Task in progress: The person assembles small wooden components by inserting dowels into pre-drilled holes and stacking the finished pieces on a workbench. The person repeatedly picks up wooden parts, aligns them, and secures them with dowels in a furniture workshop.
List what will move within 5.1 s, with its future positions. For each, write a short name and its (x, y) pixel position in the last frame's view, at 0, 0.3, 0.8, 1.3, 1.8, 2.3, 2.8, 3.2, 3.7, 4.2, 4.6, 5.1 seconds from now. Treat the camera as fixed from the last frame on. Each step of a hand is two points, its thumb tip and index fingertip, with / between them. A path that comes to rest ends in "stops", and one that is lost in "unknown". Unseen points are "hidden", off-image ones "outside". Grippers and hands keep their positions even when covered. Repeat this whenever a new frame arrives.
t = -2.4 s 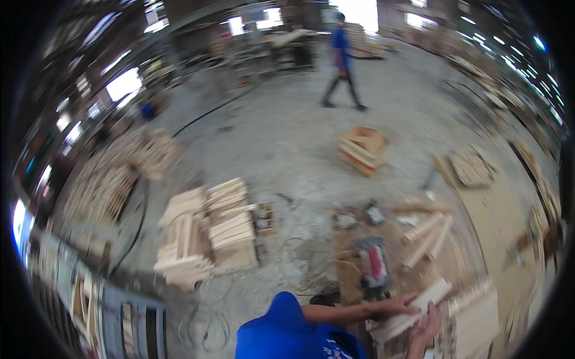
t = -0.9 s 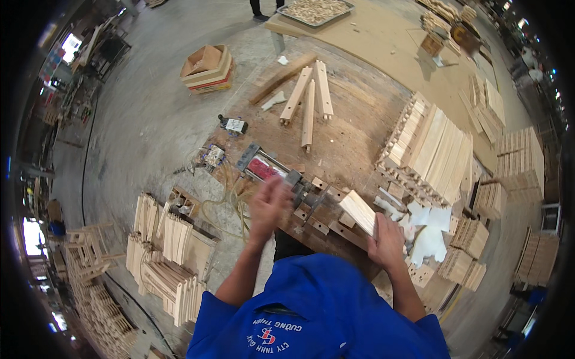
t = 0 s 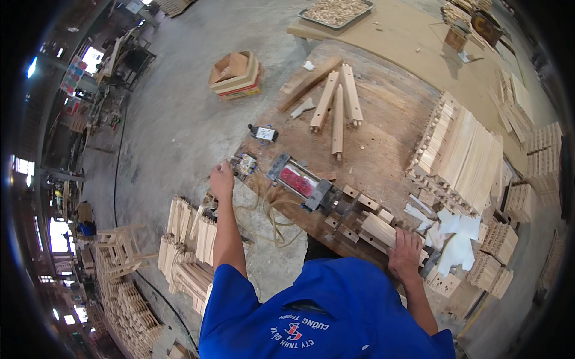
pair of wooden rails with dowels: (388, 237) (391, 238) (394, 240) (392, 240) (393, 240) (391, 226) (407, 191) (428, 126) (440, 119) (438, 129) stops
pair of wooden rails with dowels: (332, 110) (332, 110) (332, 110) (332, 110) (332, 110) (332, 110) (332, 110) (332, 110) (332, 110) (332, 110) (330, 108) (328, 93)
left hand: (224, 160)/(218, 166) (235, 165)/(230, 172) (230, 163)/(228, 168) (237, 162)/(231, 170) (232, 163)/(234, 171) (232, 163)/(229, 168) (384, 200)/(397, 166) (413, 159)/(403, 136) (439, 144)/(421, 125) (399, 117)/(386, 116) (340, 125)/(328, 119) (329, 110)/(316, 98)
right hand: (387, 251)/(399, 227) (379, 254)/(398, 225) (381, 254)/(400, 225) (378, 253)/(397, 225) (382, 251)/(400, 226) (394, 245)/(405, 231) (420, 209)/(419, 183) (472, 180)/(491, 154) (480, 186)/(498, 176) (476, 188)/(492, 179) (485, 206)/(501, 199) (487, 221)/(503, 210)

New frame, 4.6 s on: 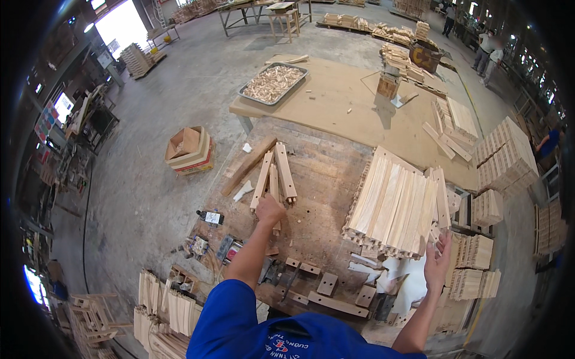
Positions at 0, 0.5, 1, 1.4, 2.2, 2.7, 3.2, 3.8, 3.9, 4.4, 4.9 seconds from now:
pair of wooden rails with dowels: (268, 188) (265, 175) (259, 194) (317, 258) (315, 272) (293, 283) (306, 280) (311, 279) (313, 274) (326, 291) (327, 296)
left hand: (280, 203)/(269, 198) (268, 189)/(256, 179) (267, 203)/(267, 193) (311, 257)/(316, 247) (305, 257)/(320, 255) (293, 254)/(308, 257) (310, 260)/(317, 254) (322, 263)/(322, 258) (328, 266)/(327, 263) (299, 292)/(303, 284) (175, 246)/(172, 247)
right hand: (431, 244)/(449, 231) (434, 258)/(451, 242) (390, 264)/(399, 244) (326, 250)/(325, 244) (327, 257)/(313, 253) (308, 291)/(295, 279) (321, 282)/(321, 263) (327, 290)/(333, 265) (330, 295)/(337, 269) (348, 300)/(348, 281) (350, 303)/(349, 286)

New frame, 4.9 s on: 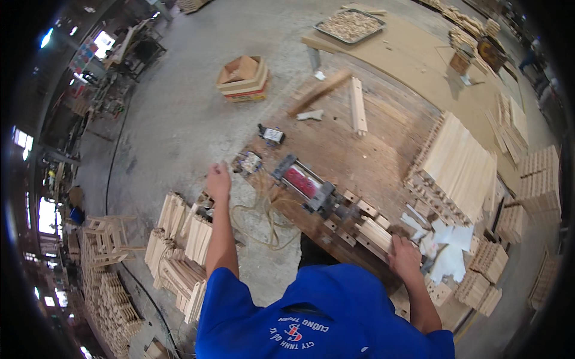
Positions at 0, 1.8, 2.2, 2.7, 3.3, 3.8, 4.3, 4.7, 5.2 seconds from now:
pair of wooden rails with dowels: (381, 240) (386, 244) (388, 208) (389, 147) (381, 157) stops
single drilled wooden rail with dowels: (358, 107) (358, 107) (358, 107) (358, 102) (382, 155) (374, 238) (377, 240) (381, 242) (383, 244)
left hand: (224, 160)/(218, 162) (236, 163)/(240, 168) (262, 145)/(247, 141) (370, 128)/(354, 117) (384, 212)/(381, 194) (236, 168)/(230, 164) (240, 165)/(238, 169) (248, 161)/(243, 168) (247, 161)/(243, 164)
right hand: (391, 257)/(395, 238) (390, 260)/(397, 245) (390, 233)/(401, 213) (379, 157)/(394, 143) (380, 184)/(385, 166) (385, 251)/(385, 237) (383, 251)/(386, 238) (384, 249)/(388, 240) (387, 249)/(391, 243)

